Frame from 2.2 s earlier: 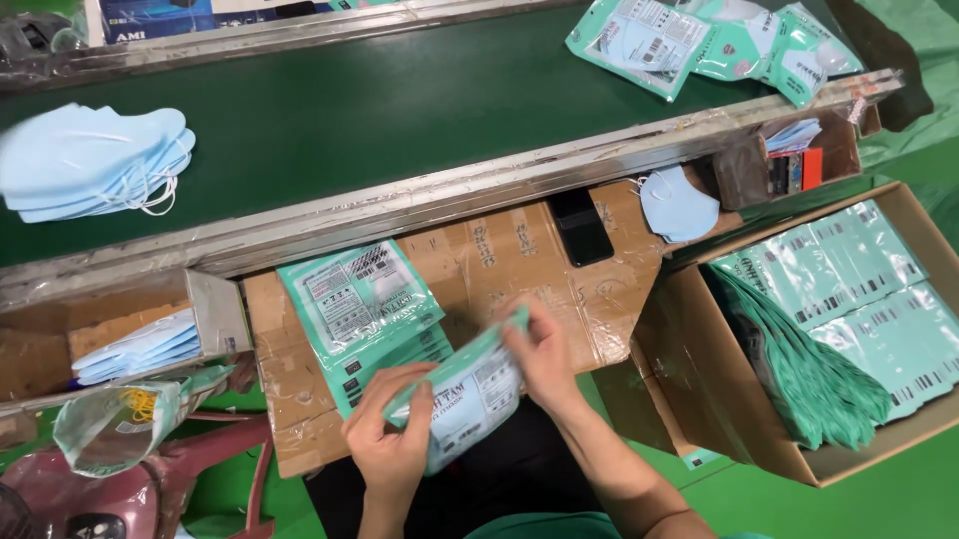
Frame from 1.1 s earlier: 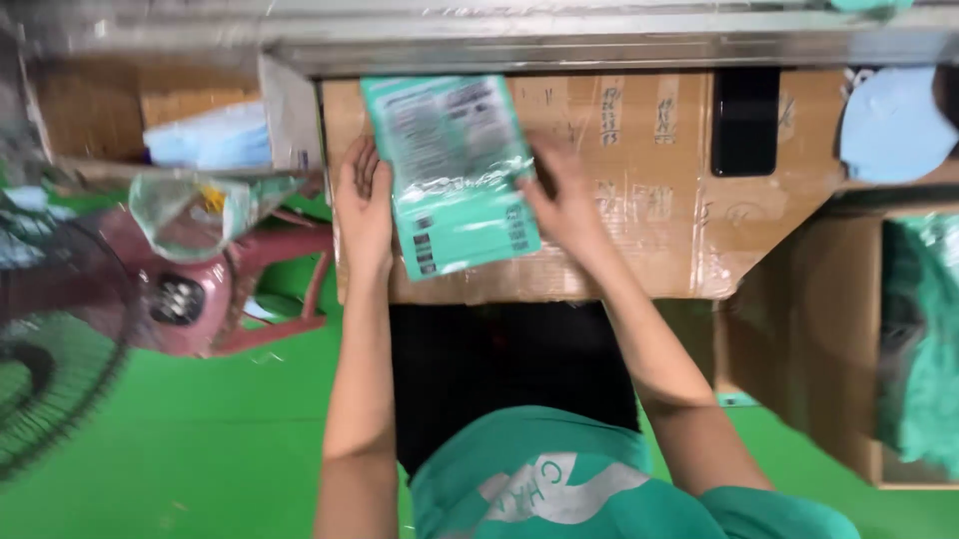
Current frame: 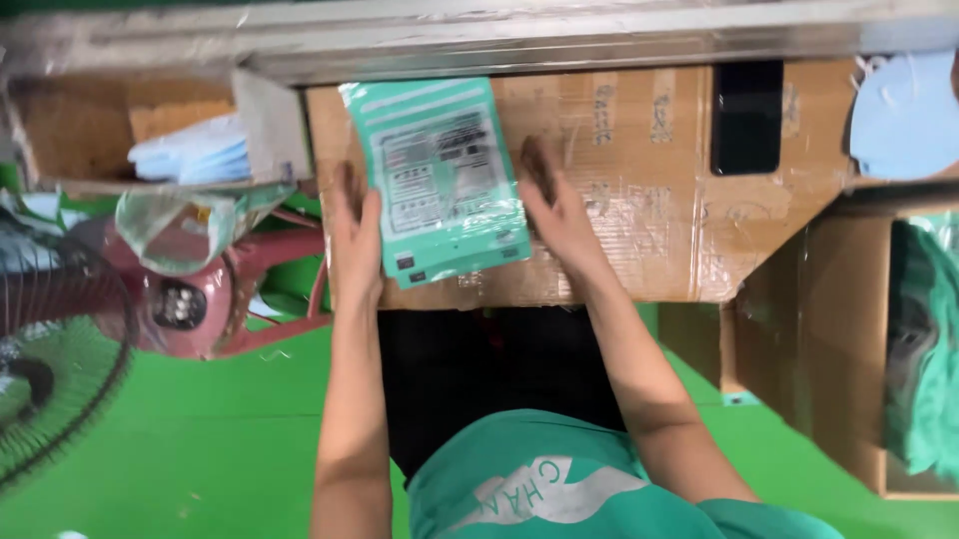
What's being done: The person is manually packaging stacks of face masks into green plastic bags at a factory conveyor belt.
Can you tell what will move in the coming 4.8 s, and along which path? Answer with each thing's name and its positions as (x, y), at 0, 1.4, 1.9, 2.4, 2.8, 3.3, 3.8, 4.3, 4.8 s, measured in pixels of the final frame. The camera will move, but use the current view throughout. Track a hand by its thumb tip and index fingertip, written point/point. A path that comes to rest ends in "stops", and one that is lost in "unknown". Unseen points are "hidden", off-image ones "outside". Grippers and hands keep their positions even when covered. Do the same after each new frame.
stack of empty green bags: (437, 180) (415, 232) stops
stack of light blue masks: hidden outside (431, 77) (639, 225) (634, 264) (626, 260) (647, 238) (508, 281) (527, 301)
green plastic mask bag: hidden (413, 215) (413, 215) (413, 215) (413, 215) (413, 215) (397, 207) (426, 199) (463, 225)
left hand: (378, 191)/(348, 162) (464, 295)/(453, 262) (457, 200)/(463, 145) (619, 246)/(607, 195) (628, 284)/(595, 192) (615, 272)/(593, 204) (436, 287)/(441, 262) (473, 267)/(473, 247) (507, 299)/(501, 297)
right hand: (520, 183)/(534, 140) outside (533, 73)/(554, 5) (644, 271)/(713, 196) (620, 283)/(703, 191) (627, 278)/(664, 217) (684, 232)/(693, 205) (529, 259)/(548, 225) (539, 271)/(558, 249)

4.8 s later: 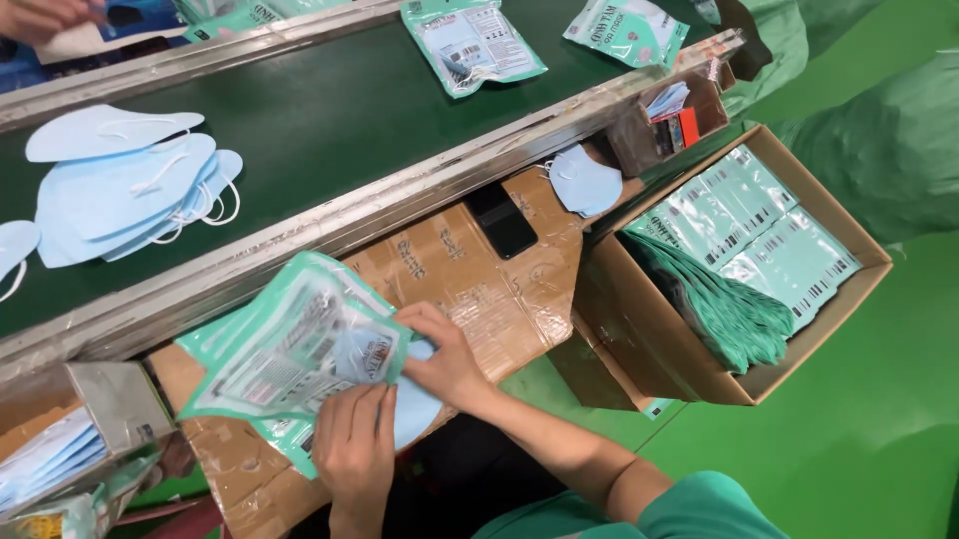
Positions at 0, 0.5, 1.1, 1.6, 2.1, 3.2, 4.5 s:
stack of empty green bags: (277, 404) (277, 404) (277, 404) (277, 404) (277, 404) (277, 404) (261, 362)
stack of light blue masks: (390, 382) (377, 370) (348, 329) (419, 426) (411, 435) hidden hidden
green plastic mask bag: (300, 347) (294, 373) (348, 327) (379, 430) (377, 434) (448, 102) (448, 102)
green plastic mask bag: hidden (421, 400) (421, 400) (421, 400) (421, 400) (355, 401) (238, 347)
left hand: (372, 389)/(364, 387) (360, 390)/(321, 375) (436, 411)/(433, 403) (370, 459)/(353, 448) (375, 440)/(367, 438) (386, 431)/(362, 425) (193, 353)/(150, 347)
right hand: (388, 356)/(391, 332) (381, 348)/(400, 302) (418, 348)/(415, 338) (458, 369)/(457, 345) (433, 370)/(445, 367) (449, 310)/(444, 276) (305, 306)/(311, 261)

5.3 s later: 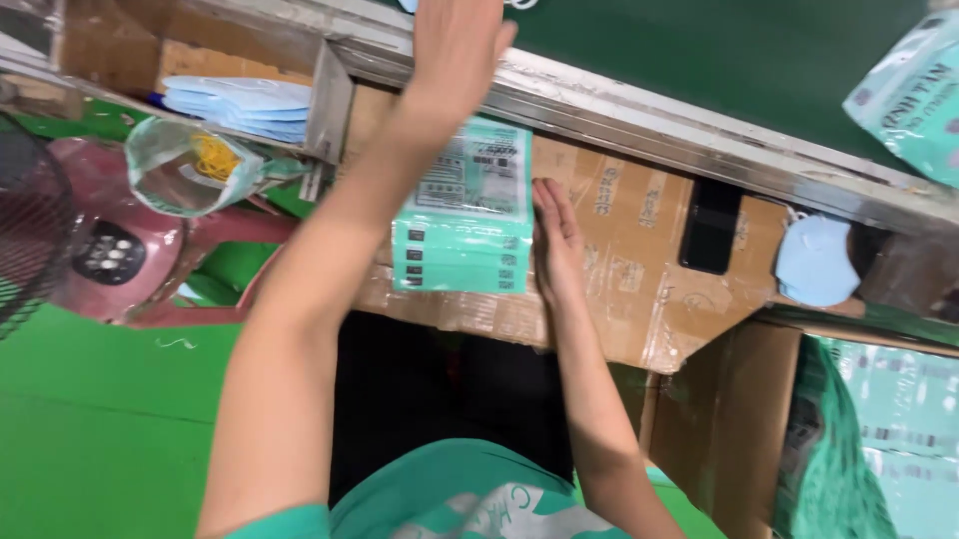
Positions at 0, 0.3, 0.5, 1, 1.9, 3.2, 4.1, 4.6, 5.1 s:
green plastic mask bag: (468, 180) (468, 180) (468, 180) (468, 180) (468, 180) (468, 180) (468, 180) (455, 175) (451, 204)
stack of light blue masks: hidden hidden (598, 94) (620, 263) (630, 268) (299, 323) (618, 300) (645, 266) (501, 279)
left hand: (510, 34)/(490, 13) outside (621, 102)/(611, 87) (581, 271)/(587, 225) (600, 284)/(583, 216) (274, 351)/(278, 310) (575, 301)/(589, 245) (467, 248)/(479, 229) (473, 258)/(474, 243)
right hand: (549, 207)/(546, 183) (556, 216)/(553, 197) (639, 240)/(702, 200) (606, 295)/(654, 242) (638, 280)/(645, 258) (290, 142)/(285, 128) (616, 314)/(630, 277) (669, 281)/(668, 256) (522, 268)/(534, 245)

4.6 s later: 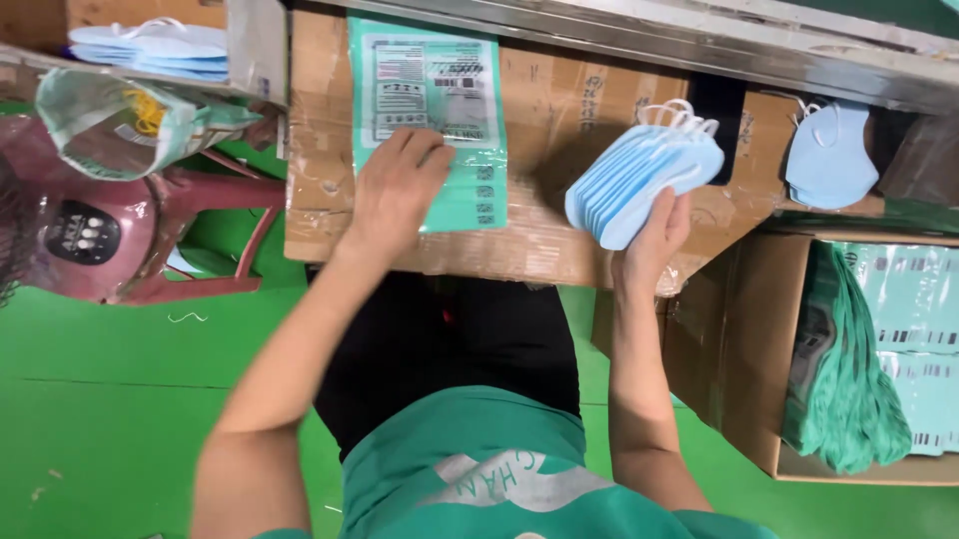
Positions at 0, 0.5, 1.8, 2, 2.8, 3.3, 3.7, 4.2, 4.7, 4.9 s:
green plastic mask bag: (430, 99) (427, 132) (522, 133) (524, 130) (469, 225) (483, 241) (455, 256) (457, 292) (459, 294) (461, 286)
stack of light blue masks: (644, 180) (477, 208) (535, 147) (546, 117) (519, 235) (513, 256) (484, 270) (481, 278) (477, 288) (475, 293)
left hand: (442, 176)/(452, 152) (448, 185)/(446, 168) (522, 223)/(514, 208) (560, 261)/(575, 248) (421, 227)/(429, 215) (410, 221)/(418, 194) (382, 215)/(383, 202) (472, 278)/(471, 270) (491, 287)/(486, 270) (464, 266)/(457, 256)
right hand: (671, 194)/(670, 166) (505, 193)/(516, 166) (551, 230)/(543, 222) (572, 220)/(565, 213) (600, 226)/(643, 186) (598, 223)/(602, 223) (566, 252)/(576, 250) (518, 284)/(528, 270) (510, 280)/(514, 267) (516, 273)/(523, 258)

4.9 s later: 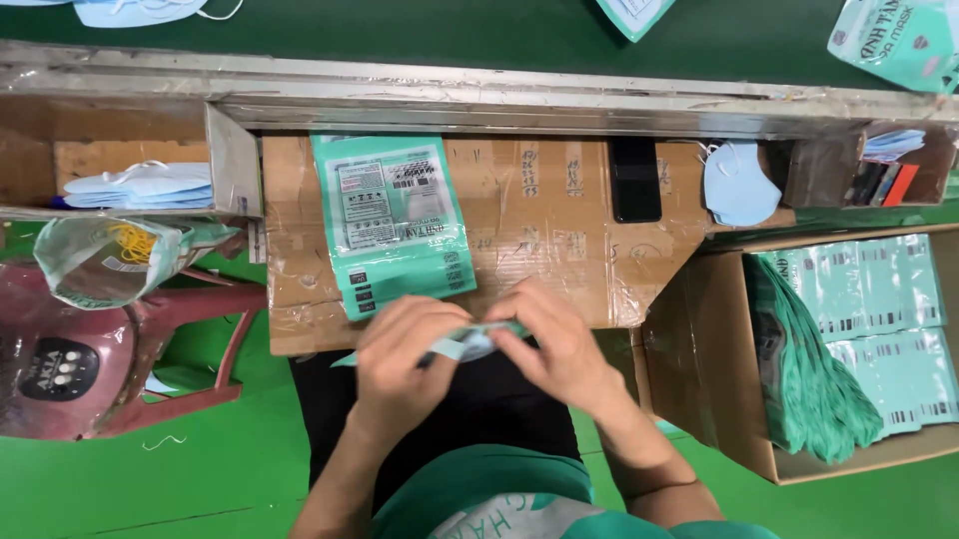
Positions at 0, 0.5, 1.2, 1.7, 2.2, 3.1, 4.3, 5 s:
green plastic mask bag: (457, 344) (574, 129) (750, 82) stops
stack of light blue masks: (472, 346) (565, 153) (740, 77) stops
stack of light blue masks: (120, 9) (233, 13) (359, 17) (424, 82) (635, 291) (627, 280) (642, 257) (600, 268)
single light blue mask: hidden hidden hidden hidden (613, 202) (567, 227) hidden hidden
left hand: (457, 327)/(450, 319) (368, 224)/(349, 185) (378, 76)/outside (494, 126)/(513, 95) (590, 309)/(607, 247) (604, 207)/(610, 202) (576, 257)/(575, 235) (574, 308)/(551, 221)
right hand: (501, 327)/(505, 312) (580, 177)/(576, 159) (500, 222)/(495, 204) (566, 232)/(602, 187) (620, 289)/(635, 268) (609, 306)/(622, 293) (620, 283)/(641, 256) (567, 300)/(620, 224)

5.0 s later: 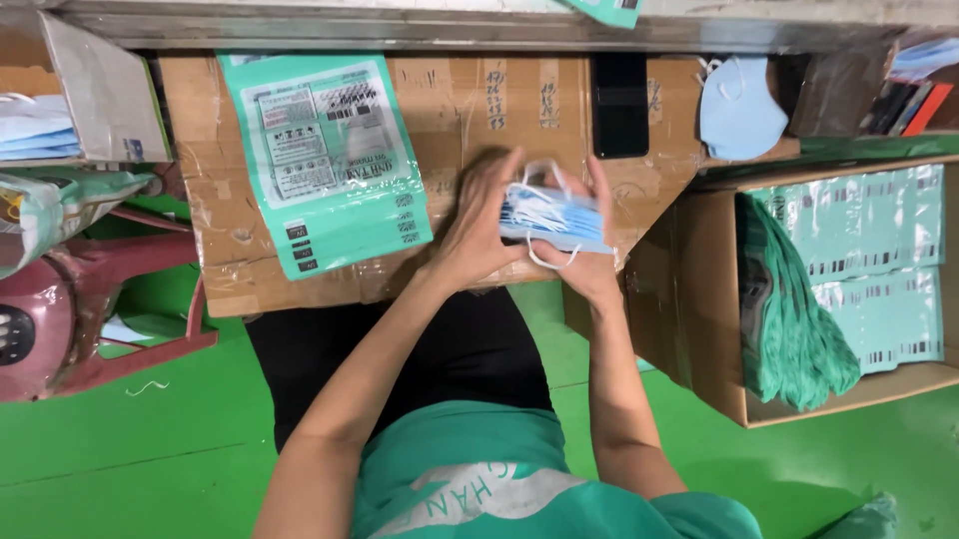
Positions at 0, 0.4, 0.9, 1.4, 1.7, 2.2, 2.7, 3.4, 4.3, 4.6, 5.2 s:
stack of light blue masks: (553, 217) (550, 215) (555, 188) (468, 195) (418, 218) (451, 225) (448, 211) (421, 208) (442, 313) (434, 329) (432, 276)
green plastic mask bag: (321, 142) (321, 142) (321, 142) (321, 120) (310, 154) (365, 141) (390, 165) (419, 200) (440, 304) (435, 319) (441, 267)
left hand: (536, 251)/(510, 151) (541, 244)/(516, 149) (470, 233)/(465, 187) (344, 206)/(346, 196) (354, 215)/(349, 208) (396, 256)/(388, 253) (419, 238)/(404, 217) (441, 277)/(435, 251) (365, 293)/(373, 281) (391, 305)/(392, 290) (389, 294)/(366, 250)
right hand: (526, 243)/(591, 155) (530, 235)/(594, 152) (580, 200)/(590, 174) (504, 185)/(504, 158) (440, 195)/(440, 176) (466, 206)/(474, 184) (471, 205)/(502, 167) (480, 260)/(504, 233) (515, 239)/(517, 239) (491, 265)/(494, 262) (485, 236)/(492, 232)

